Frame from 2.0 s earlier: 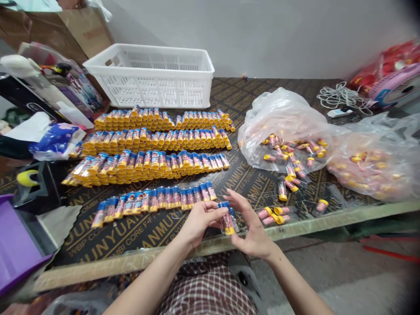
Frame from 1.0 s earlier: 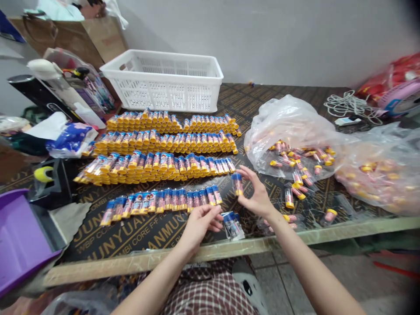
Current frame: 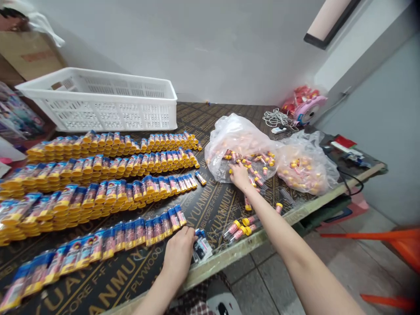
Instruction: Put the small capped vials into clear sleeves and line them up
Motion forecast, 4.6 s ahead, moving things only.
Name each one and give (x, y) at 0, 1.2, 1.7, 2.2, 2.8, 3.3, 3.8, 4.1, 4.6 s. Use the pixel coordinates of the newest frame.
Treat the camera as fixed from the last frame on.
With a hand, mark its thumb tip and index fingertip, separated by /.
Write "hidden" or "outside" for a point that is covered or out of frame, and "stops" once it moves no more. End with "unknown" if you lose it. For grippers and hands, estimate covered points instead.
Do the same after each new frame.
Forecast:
pink vial with yellow cap: hidden (202, 220) (187, 232) (193, 244) (196, 234) (198, 178) stops
clear sleeve with blue top: hidden (173, 220) (177, 223) (191, 239) (194, 230) (198, 176) stops
pink vial with yellow cap: hidden hidden hidden hidden hidden hidden hidden (239, 171) (227, 214)
left hand: (192, 235)/(194, 242) (172, 213)/(172, 216) (173, 214)/(173, 217) (197, 235)/(198, 233) (194, 228)/(197, 228) (187, 240)/(195, 226) (194, 236)/(194, 236) (196, 237)/(195, 235) (193, 236)/(193, 239)
right hand: (228, 170)/(229, 164) (212, 236)/(208, 224) (202, 246)/(192, 237) (203, 253)/(197, 218) (203, 239)/(196, 206) (201, 185)/(188, 167) (237, 174)/(236, 166) (237, 174)/(235, 166) (224, 214)/(223, 205)

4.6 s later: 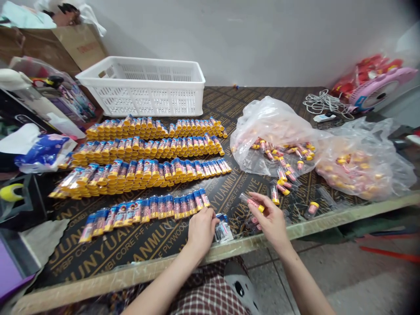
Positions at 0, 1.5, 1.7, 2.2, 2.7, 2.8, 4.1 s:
pink vial with yellow cap: (253, 204) (223, 213) (216, 214) (219, 224) (220, 225) (220, 225) (225, 164)
clear sleeve with blue top: hidden (202, 201) (202, 201) (217, 220) (218, 221) (218, 221) (225, 162)
left hand: (216, 219)/(216, 222) (199, 194)/(200, 201) (205, 197)/(203, 197) (224, 217)/(222, 221) (225, 219)/(223, 222) (225, 219)/(223, 221) (215, 221)/(216, 224)
right hand: (251, 203)/(250, 195) (230, 226)/(227, 215) (230, 226)/(220, 216) (227, 236)/(223, 201) (229, 238)/(225, 201) (228, 238)/(224, 201) (266, 187)/(270, 181)

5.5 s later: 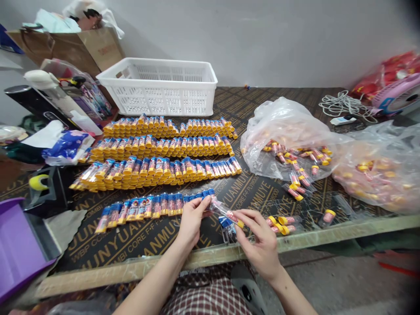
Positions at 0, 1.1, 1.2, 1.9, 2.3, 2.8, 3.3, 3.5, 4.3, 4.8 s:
pink vial with yellow cap: (232, 217) (232, 229) (232, 229) (231, 163) hidden hidden hidden hidden hidden hidden
clear sleeve with blue top: (217, 207) (230, 225) (230, 225) (230, 162) hidden hidden hidden hidden hidden hidden
pink vial with yellow cap: hidden hidden hidden hidden hidden (291, 190) (261, 201) (257, 203) (240, 208) (226, 214)
left hand: (213, 197)/(213, 203) (236, 224)/(234, 221) (237, 224)/(234, 221) (227, 226)/(224, 225) (230, 225)/(226, 224) (226, 221)/(227, 221) (228, 223)/(226, 227) (225, 222)/(226, 226) (212, 199)/(210, 200) (209, 196)/(208, 200)
right hand: (240, 225)/(232, 212) (238, 243)/(234, 204) (238, 243)/(234, 204) (232, 170)/(223, 150) (272, 171)/(269, 162) (288, 192)/(289, 183) (262, 205)/(259, 196) (259, 207)/(256, 197) (250, 223)/(248, 211) (238, 231)/(232, 218)

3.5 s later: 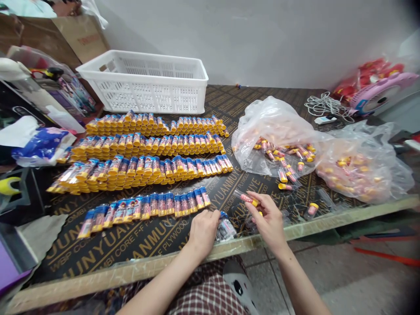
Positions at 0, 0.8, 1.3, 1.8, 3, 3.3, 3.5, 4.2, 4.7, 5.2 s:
pink vial with yellow cap: (247, 199) (230, 205) (217, 212) (218, 223) (217, 162) hidden hidden hidden hidden hidden
clear sleeve with blue top: hidden (204, 199) (205, 201) (216, 218) (217, 161) hidden hidden hidden hidden hidden
pink vial with yellow cap: (285, 186) (285, 186) (285, 186) (285, 186) (285, 186) (285, 186) (283, 186) (230, 207) (237, 208) (238, 209)
clear sleeve with blue top: hidden hidden hidden hidden hidden hidden hidden (205, 203) (213, 218) (200, 209)
left hand: (217, 219)/(218, 223) (203, 197)/(201, 198) (200, 194)/(199, 198) (220, 214)/(222, 213) (218, 223)/(217, 222) (213, 221)/(217, 222) (218, 221)/(216, 220) (200, 194)/(200, 199) (215, 219)/(217, 217) (207, 210)/(204, 209)
right hand: (249, 203)/(247, 194) (240, 219)/(238, 207) (229, 227)/(222, 215) (227, 232)/(227, 199) (218, 169)/(209, 150) (246, 170)/(242, 155) (285, 188)/(277, 182) (239, 220)/(238, 209) (245, 222)/(246, 209) (245, 224)/(247, 211)

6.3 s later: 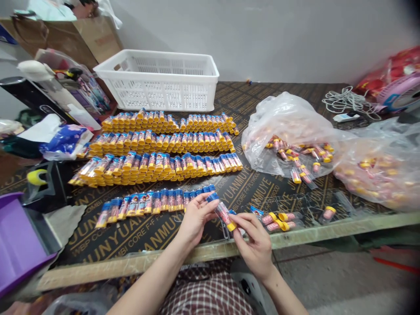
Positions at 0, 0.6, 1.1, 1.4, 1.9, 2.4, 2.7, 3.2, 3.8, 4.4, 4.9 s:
pink vial with yellow cap: (225, 216) (230, 226) (232, 214) (224, 163) hidden hidden hidden hidden hidden hidden hidden
clear sleeve with blue top: (218, 207) (229, 222) (231, 211) (223, 161) hidden hidden hidden hidden hidden hidden hidden
pink vial with yellow cap: (287, 216) (287, 216) (287, 216) (287, 216) (287, 216) (291, 213) (285, 198) (240, 221) (235, 203) (225, 208) (212, 218)
clear sleeve with blue top: (257, 212) (257, 212) (257, 212) (257, 212) (257, 212) (262, 213) (239, 218) (222, 217) (203, 198) (202, 199) (205, 205)
left hand: (220, 201)/(216, 195) (234, 220)/(231, 217) (228, 209)/(229, 215) (228, 223)/(225, 216) (242, 224)/(243, 218) (250, 210)/(244, 209) (233, 214)/(229, 207) (227, 226)/(225, 207) (205, 195)/(200, 196) (201, 193)/(200, 198) (210, 199)/(205, 196)
right hand: (237, 229)/(230, 216) (236, 240)/(234, 203) (238, 224)/(237, 191) (225, 169)/(217, 148) (271, 184)/(267, 176) (290, 216)/(283, 213) (275, 201)/(267, 189) (227, 223)/(226, 225) (240, 206)/(243, 201) (237, 222)/(235, 211) (227, 227)/(218, 218)

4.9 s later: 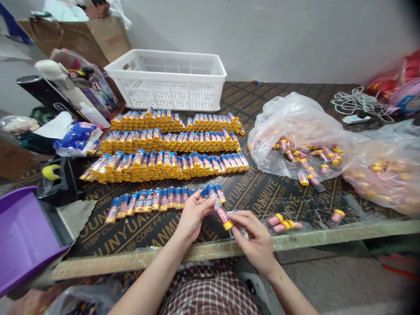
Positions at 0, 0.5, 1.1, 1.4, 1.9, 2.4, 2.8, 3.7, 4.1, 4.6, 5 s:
pink vial with yellow cap: (223, 216) (231, 225) (231, 224) (232, 198) (228, 161) hidden hidden hidden hidden hidden hidden
clear sleeve with blue top: (216, 203) (229, 221) (230, 220) (232, 196) (226, 160) hidden hidden hidden hidden hidden hidden
pink vial with yellow cap: (303, 178) (303, 178) (303, 178) (303, 178) (303, 178) (303, 178) (265, 196) (240, 211) (229, 215) (232, 225) (233, 226)
clear sleeve with blue top: hidden hidden hidden hidden hidden (233, 216) (228, 215) (214, 199) (215, 201) (230, 220) (232, 221)
left hand: (218, 198)/(213, 194) (236, 221)/(236, 220) (237, 221)/(236, 220) (223, 202)/(229, 212) (233, 222)/(232, 221) (232, 221)/(231, 224) (222, 220)/(227, 219) (213, 194)/(211, 201) (218, 198)/(213, 195) (236, 215)/(236, 211) (239, 219)/(237, 216)
right hand: (235, 226)/(227, 217) (237, 236)/(231, 202) (236, 240)/(232, 203) (236, 209)/(231, 179) (225, 170)/(220, 148) (304, 180)/(304, 172) (269, 200)/(268, 194) (247, 227)/(245, 213) (241, 228)/(231, 217) (238, 235)/(237, 202) (239, 239)/(237, 203)

